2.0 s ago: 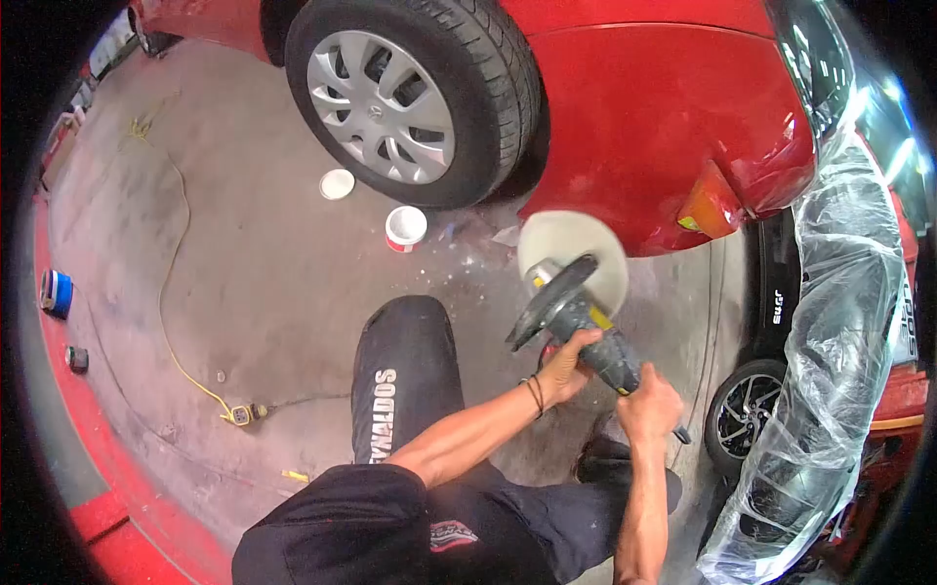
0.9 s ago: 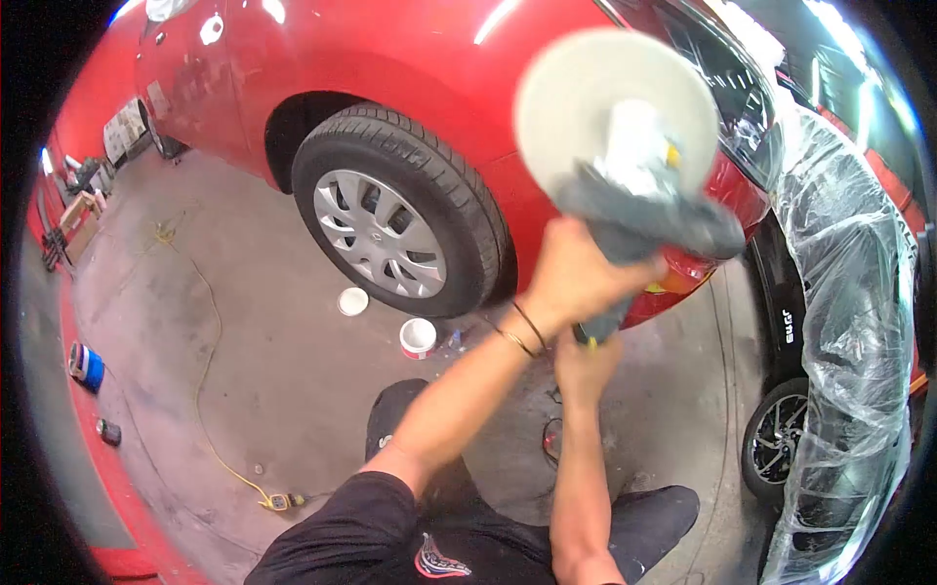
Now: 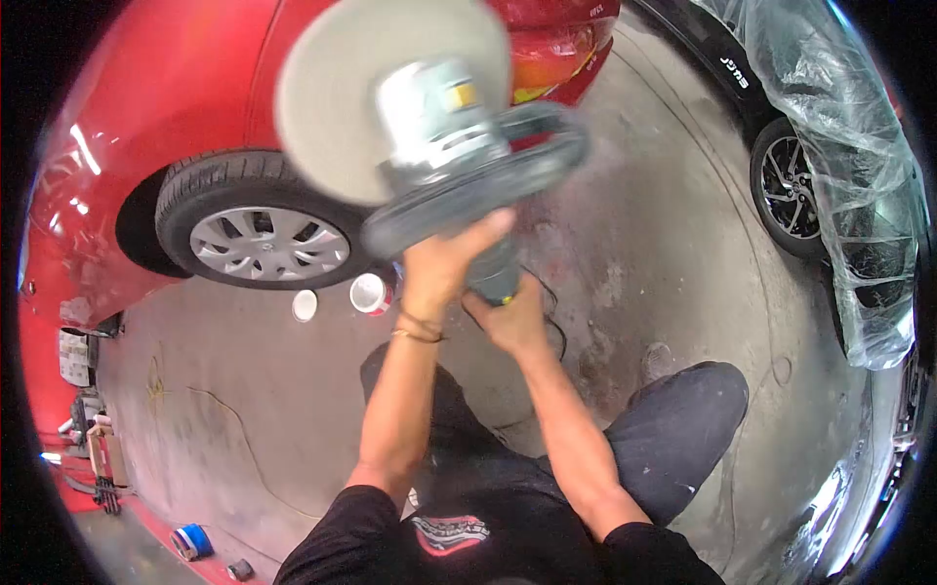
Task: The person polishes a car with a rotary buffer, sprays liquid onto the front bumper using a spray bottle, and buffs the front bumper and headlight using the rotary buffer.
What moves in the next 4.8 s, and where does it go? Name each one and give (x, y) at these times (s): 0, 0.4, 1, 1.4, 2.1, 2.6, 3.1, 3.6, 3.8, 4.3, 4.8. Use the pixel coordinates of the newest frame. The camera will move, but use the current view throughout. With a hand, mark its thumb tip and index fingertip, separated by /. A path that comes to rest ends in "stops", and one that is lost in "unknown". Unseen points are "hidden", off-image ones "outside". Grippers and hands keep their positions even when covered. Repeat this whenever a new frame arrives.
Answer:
rotary buffer with white wool pad: (439, 154) (474, 226) (629, 136) (553, 204) (590, 160) (558, 204) (456, 268) (456, 276) (487, 259) (450, 279) (577, 199)
left hand: (505, 218)/(481, 181) (528, 276)/(517, 272) (669, 167)/(631, 153) (594, 249)/(555, 215) (628, 198)/(594, 171) (582, 252)/(544, 214) (468, 318)/(437, 277) (482, 323)/(453, 286) (495, 309)/(469, 268) (469, 325)/(450, 296) (579, 254)/(551, 209)
right hand: (463, 294)/(475, 274) (502, 320)/(508, 304) (636, 229)/(630, 227) (508, 322)/(499, 301) (546, 262)/(536, 261) (489, 319)/(485, 306) (398, 372)/(404, 360) (416, 382)/(417, 370) (420, 353)/(434, 336) (415, 378)/(416, 366) (506, 304)/(508, 291)

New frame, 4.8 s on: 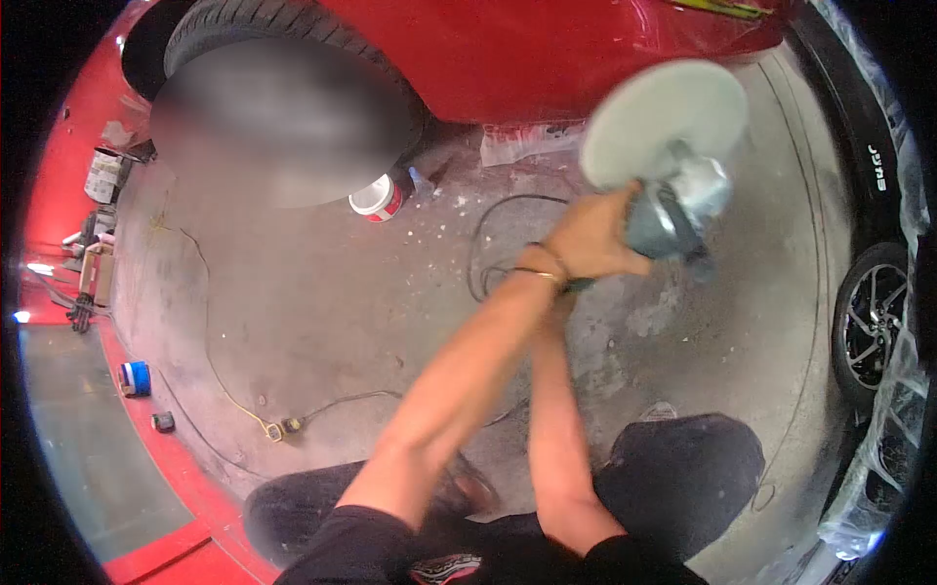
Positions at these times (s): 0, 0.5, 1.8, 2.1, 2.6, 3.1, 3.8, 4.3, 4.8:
rotary buffer with white wool pad: (671, 190) (796, 394) (348, 341) (335, 338) stops
small blue and white spray bottle: (419, 180) (419, 180) (419, 180) (419, 180) (453, 268) hidden hidden hidden hidden
left hand: (641, 266)/(632, 184) (732, 443)/(742, 397) (328, 367)/(317, 344) (248, 467)/(256, 451) (239, 468)/(197, 408) unknown
right hand: (521, 276)/(532, 261) (635, 366)/(645, 345) (455, 234)/(464, 231) (419, 189)/(434, 171) (441, 272)/(449, 262) unknown

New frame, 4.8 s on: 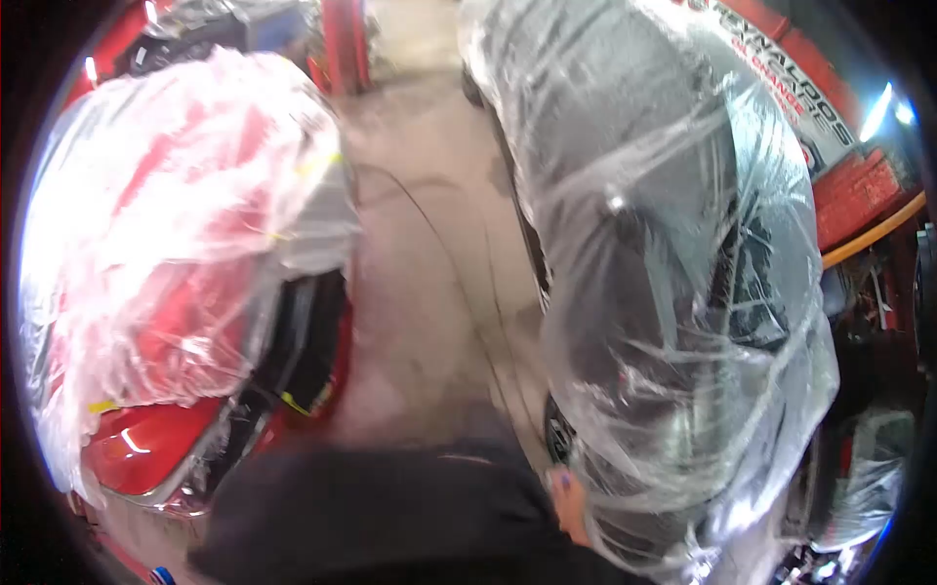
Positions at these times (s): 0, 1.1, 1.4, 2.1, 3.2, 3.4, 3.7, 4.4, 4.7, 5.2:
small blue and white spray bottle: (561, 480) (452, 165) (429, 144) (392, 152) (336, 376) (323, 385) (349, 366) (402, 332) (399, 311) (393, 262)
left hand: (398, 465)/(410, 448) (467, 149)/(477, 139) (456, 89)/(459, 80) (423, 192)/(420, 197) (456, 446)/(456, 450) (470, 443)/(472, 445) (468, 453)/(470, 457) (391, 436)/(384, 440) (390, 441)/(382, 445) (398, 470)/(395, 476)
right hand: (556, 479)/(556, 479) (460, 177)/(460, 180) (436, 149)/(434, 152) (389, 149)/(375, 164) (325, 349)/(345, 377) (318, 355)/(341, 388) (344, 346)/(364, 373) (400, 315)/(394, 327) (399, 290)/(394, 307) (394, 243)/(388, 257)

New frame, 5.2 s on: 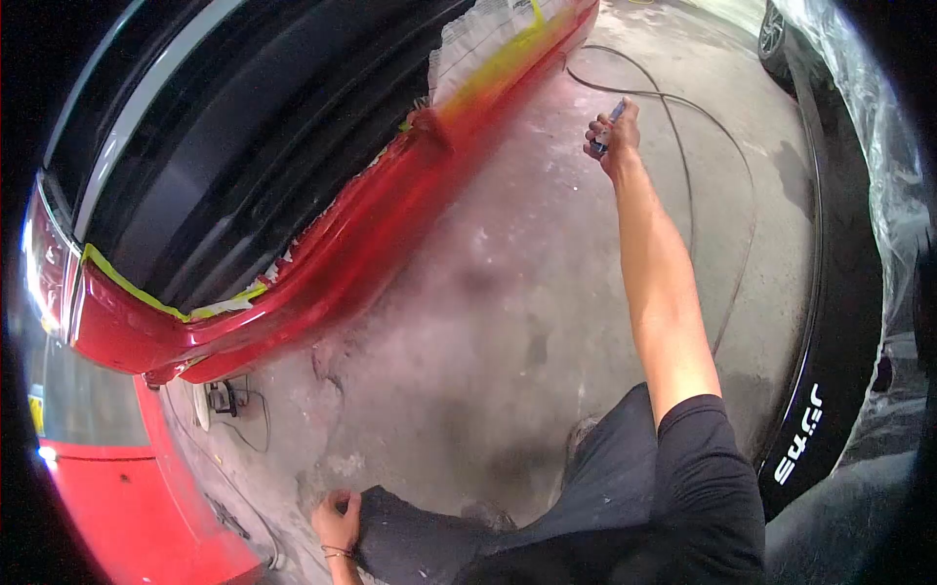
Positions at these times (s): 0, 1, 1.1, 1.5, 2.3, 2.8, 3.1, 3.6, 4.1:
small blue and white spray bottle: (608, 129) (524, 251) (490, 291) (399, 367) (318, 341) (221, 302) (357, 252) (466, 223) (511, 213)
left hand: (356, 496)/(347, 496) (368, 445)/(364, 438) (366, 446)/(362, 440) (356, 454)/(353, 448) (364, 449)/(362, 445) (372, 441)/(370, 435) (366, 445)/(365, 441) (366, 450)/(361, 445) (251, 506)/(248, 500)
right hand: (626, 98)/(602, 116) (488, 256)/(463, 288) (445, 300)/(425, 331) (321, 403)/(335, 419) (262, 418)/(287, 430) (90, 447)/(135, 455) (335, 406)/(358, 430) (312, 365)/(327, 358) (481, 221)/(483, 224)

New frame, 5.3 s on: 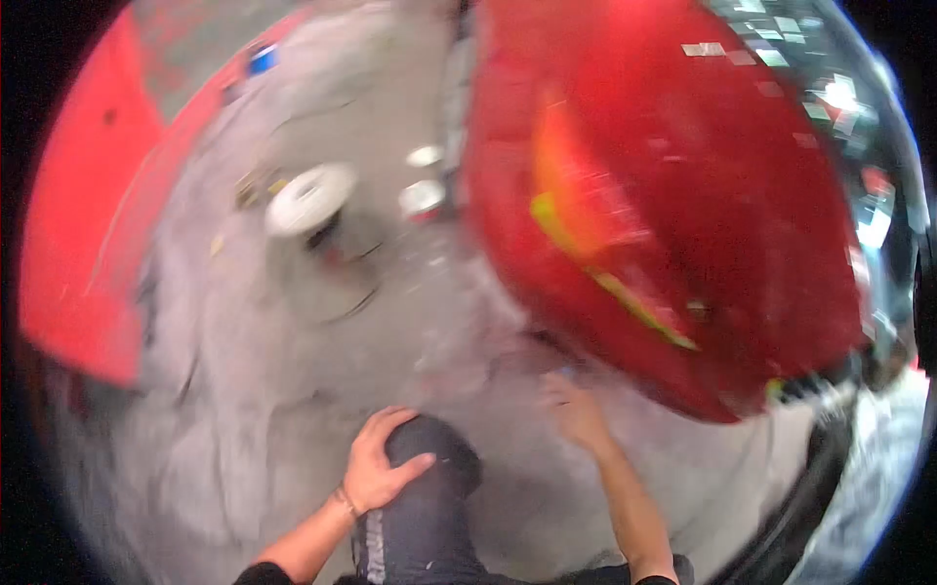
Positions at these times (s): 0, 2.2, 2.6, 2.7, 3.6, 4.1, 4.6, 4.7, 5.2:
rotary buffer with white wool pad: (315, 215) hidden (392, 401) (393, 403) (633, 581) outside outside outside outside
small blue and white spray bottle: (564, 376) (578, 393) stops

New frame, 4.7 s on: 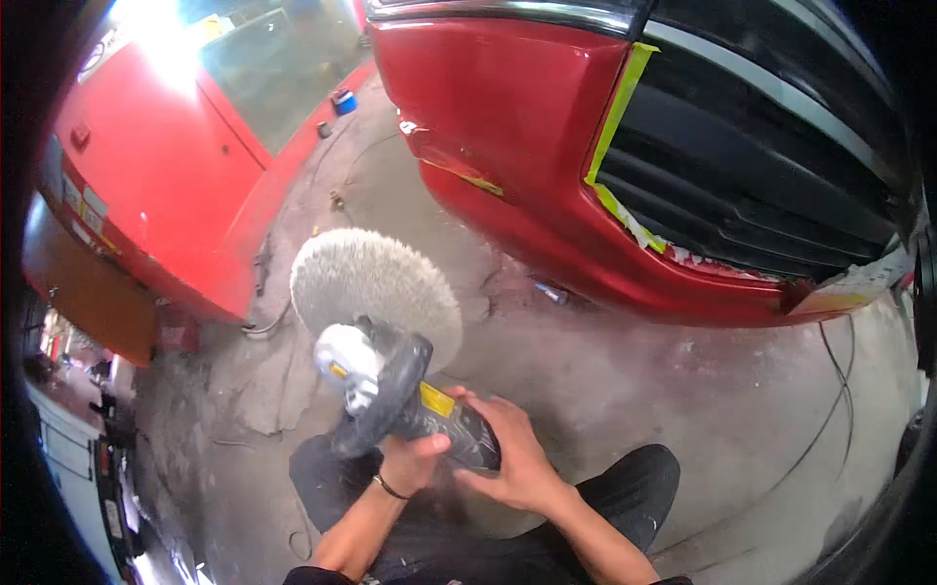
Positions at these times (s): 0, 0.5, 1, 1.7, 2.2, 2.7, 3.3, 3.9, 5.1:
rotary buffer with white wool pad: (378, 369) (327, 311) (346, 337) (529, 363) (622, 428) (492, 305) (523, 324) (558, 304) (682, 386)
left hand: (445, 440)/(448, 385) (367, 360)/(388, 313) (371, 367)/(380, 315) (499, 445)/(513, 420) (565, 480)/(598, 430) (476, 371)/(487, 348) (498, 392)/(513, 376) (526, 371)/(533, 346) (678, 454)/(682, 436)
right hand: (471, 473)/(478, 409) outside/(532, 580) (441, 573)/(444, 548) (468, 478)/(492, 456) (515, 477)/(545, 476) (453, 421)/(472, 417) (481, 408)/(497, 406) (498, 396)/(515, 382) (622, 464)/(632, 456)

